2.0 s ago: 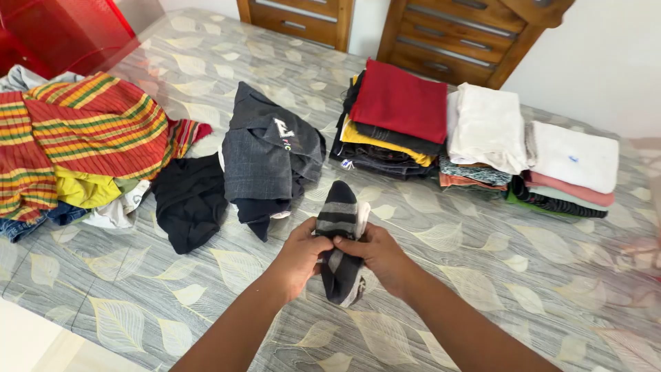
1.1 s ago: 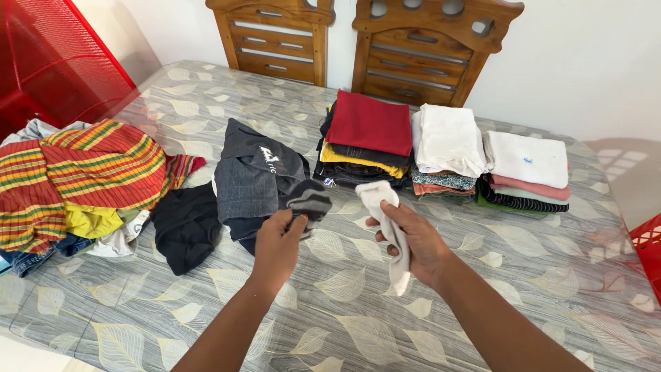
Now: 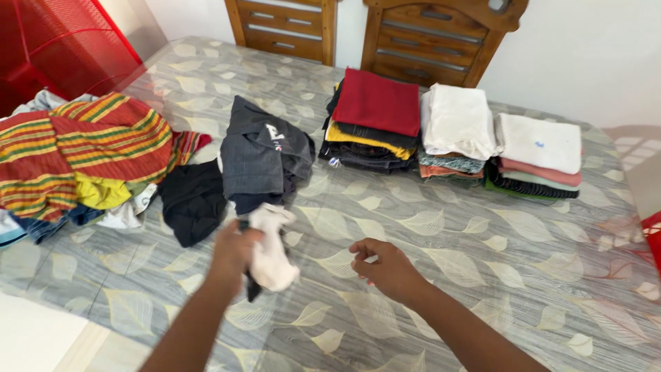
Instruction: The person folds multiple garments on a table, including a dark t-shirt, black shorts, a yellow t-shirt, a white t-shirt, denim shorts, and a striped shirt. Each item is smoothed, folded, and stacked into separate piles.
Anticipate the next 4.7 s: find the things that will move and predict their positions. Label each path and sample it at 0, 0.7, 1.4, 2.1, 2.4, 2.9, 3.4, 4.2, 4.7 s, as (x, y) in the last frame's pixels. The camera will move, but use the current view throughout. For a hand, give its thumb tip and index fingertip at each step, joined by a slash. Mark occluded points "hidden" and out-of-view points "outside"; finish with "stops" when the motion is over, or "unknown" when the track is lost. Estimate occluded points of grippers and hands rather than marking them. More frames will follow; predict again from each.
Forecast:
black and gray striped sock: (253, 281) (169, 243) (128, 231) stops
white sock: (271, 248) (151, 231) (134, 208) stops
dark gray denim shorts with white logo: (262, 151) (262, 151) (248, 149) (216, 68) (356, 67) (448, 243) (469, 349) (446, 345) (457, 351)
left hand: (260, 236)/(259, 226) (152, 209)/(138, 200) (252, 203)/(230, 158) outside outside/(341, 6) (456, 171)/(460, 191) outside (396, 301)/(388, 282) (404, 325)/(391, 295)
right hand: (354, 264)/(353, 252) (309, 248)/(308, 242) (310, 241)/(312, 238) (319, 189)/(314, 187) (386, 139)/(346, 157) (534, 247)/(511, 244) outside (461, 303)/(465, 285) (469, 313)/(470, 302)

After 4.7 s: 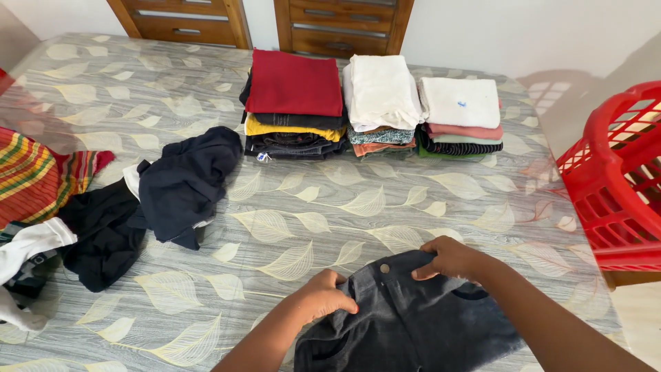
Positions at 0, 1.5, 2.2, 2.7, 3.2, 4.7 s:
dark gray denim shorts with white logo: (408, 320) (470, 223) (402, 198) (446, 207) (476, 162) (397, 284)
left hand: (357, 308)/(344, 279) (554, 147)/(513, 138) (455, 111)/(425, 94) (388, 153)/(375, 74) (388, 134)/(405, 109) (343, 258)/(337, 263)
right hand: (417, 278)/(418, 266) (477, 245)/(442, 245) (459, 215)/(436, 204) (506, 198)/(508, 174) (565, 201)/(573, 175) (497, 286)/(508, 281)

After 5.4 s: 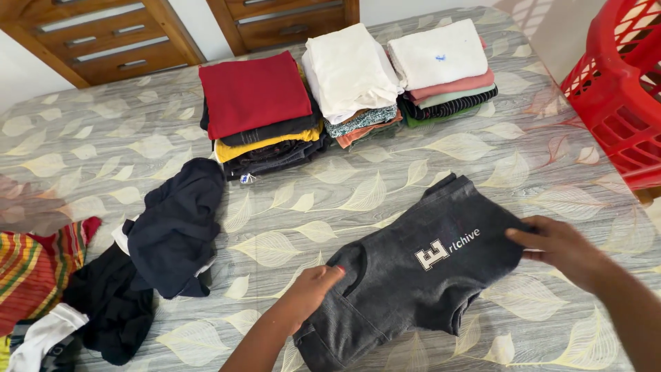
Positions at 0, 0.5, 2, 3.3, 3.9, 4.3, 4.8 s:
left hand: (342, 272)/(341, 282) (337, 281)/(329, 268) (383, 243)/(374, 229) (360, 272)/(357, 269) (358, 265)/(357, 255) (375, 288)/(343, 258) (362, 305)/(361, 305)
right hand: (513, 235)/(513, 233) (529, 237)/(540, 244) (493, 272)/(501, 275) (447, 296)/(468, 314) (446, 257)/(449, 257) (435, 265)/(458, 264) (435, 269)/(434, 272)

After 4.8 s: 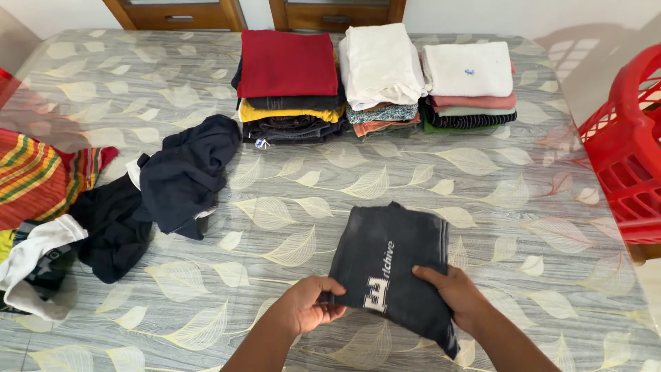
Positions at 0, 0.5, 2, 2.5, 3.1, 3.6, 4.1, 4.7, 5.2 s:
dark gray denim shorts with white logo: (393, 269) (380, 276) (395, 33) (388, 52) (378, 59) (380, 59) (359, 67) stops
navy black shorts with elastic waistband: (186, 175) (186, 175) (186, 175) (186, 175) (186, 175) (186, 175) (186, 175) (191, 185) (241, 195)
left hand: (339, 288)/(338, 288) (322, 269)/(305, 267) (353, 27)/(335, 5) (347, 51)/(345, 14) (392, 65)/(375, 27) (382, 58)/(373, 28) (319, 105)/(303, 64) (154, 200)/(116, 197) (217, 228)/(212, 215)
right hand: (415, 268)/(414, 272) (408, 281)/(404, 283) (420, 31)/(416, 31) (410, 54)/(413, 62) (381, 42)/(380, 28) (381, 45)/(382, 27) (326, 105)/(324, 73) (222, 203)/(217, 169) (214, 198)/(229, 178)

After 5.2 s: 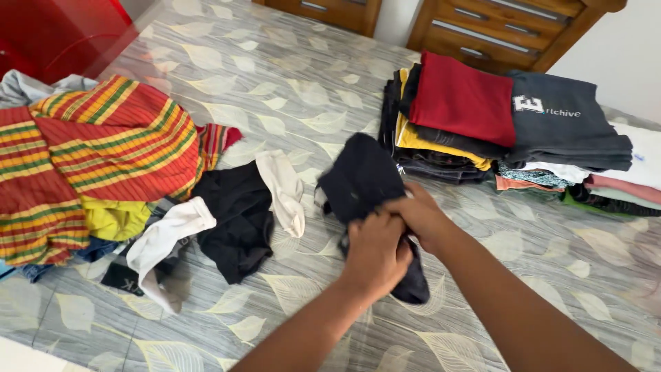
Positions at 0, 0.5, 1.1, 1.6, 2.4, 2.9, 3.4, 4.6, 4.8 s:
navy black shorts with elastic waistband: (372, 202) (472, 290) (495, 301) (583, 293) outside (655, 233) outside (506, 307) (499, 307)
left hand: (406, 245)/(405, 230) (442, 296)/(453, 269) (518, 305)/(522, 279) (623, 284)/outside outside outside outside (418, 320)/(411, 301) (399, 312)/(398, 294)
right hand: (383, 206)/(390, 186) (514, 279)/(492, 263) (543, 330)/(578, 291) outside outside outside outside/(598, 326) (660, 359)/(654, 354) outside/(632, 366)

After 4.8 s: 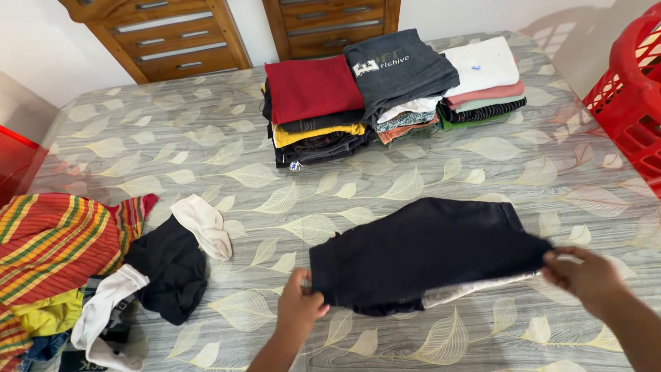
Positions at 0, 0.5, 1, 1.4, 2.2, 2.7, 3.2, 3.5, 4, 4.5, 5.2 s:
navy black shorts with elastic waistband: (423, 253) (424, 255) (428, 263) (430, 260) (447, 260) (498, 259) (485, 264) (481, 265) (478, 266) (473, 270) (327, 50)
left hand: (318, 296)/(315, 281) (330, 292)/(321, 283) (327, 315)/(337, 273) (325, 316)/(327, 263) (379, 262)/(369, 250) (459, 239)/(451, 219) (438, 259)/(426, 253) (419, 281)/(426, 264) (416, 289)/(416, 268) (442, 280)/(436, 264) (292, 73)/(279, 31)
right hand: (550, 258)/(548, 255) (532, 246)/(540, 248) (461, 256)/(486, 230) (460, 260)/(482, 229) (411, 313)/(419, 266) (517, 273)/(515, 269) (504, 266)/(533, 260) (504, 310)/(537, 310) (509, 325)/(541, 315) (505, 268)/(495, 268) (356, 30)/(353, 26)

